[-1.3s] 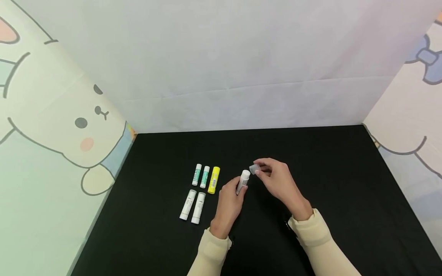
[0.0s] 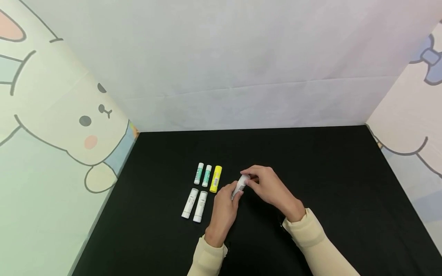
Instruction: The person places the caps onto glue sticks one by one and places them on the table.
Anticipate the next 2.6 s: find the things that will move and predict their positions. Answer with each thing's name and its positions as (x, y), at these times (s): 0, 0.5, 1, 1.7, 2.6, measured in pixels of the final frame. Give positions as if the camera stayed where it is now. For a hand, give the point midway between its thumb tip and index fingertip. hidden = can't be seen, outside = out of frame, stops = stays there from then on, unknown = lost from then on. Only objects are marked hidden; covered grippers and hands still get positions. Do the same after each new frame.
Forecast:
white and gray glue stick: (239, 188) (238, 189) (233, 188) (224, 194) (217, 204)
translucent glue stick cap: (244, 179) (243, 181) (238, 180) (228, 186) (219, 195)
left hand: (241, 190) (241, 195) (235, 191) (225, 199) (218, 210)
right hand: (245, 179) (242, 182) (237, 182) (226, 188) (217, 197)

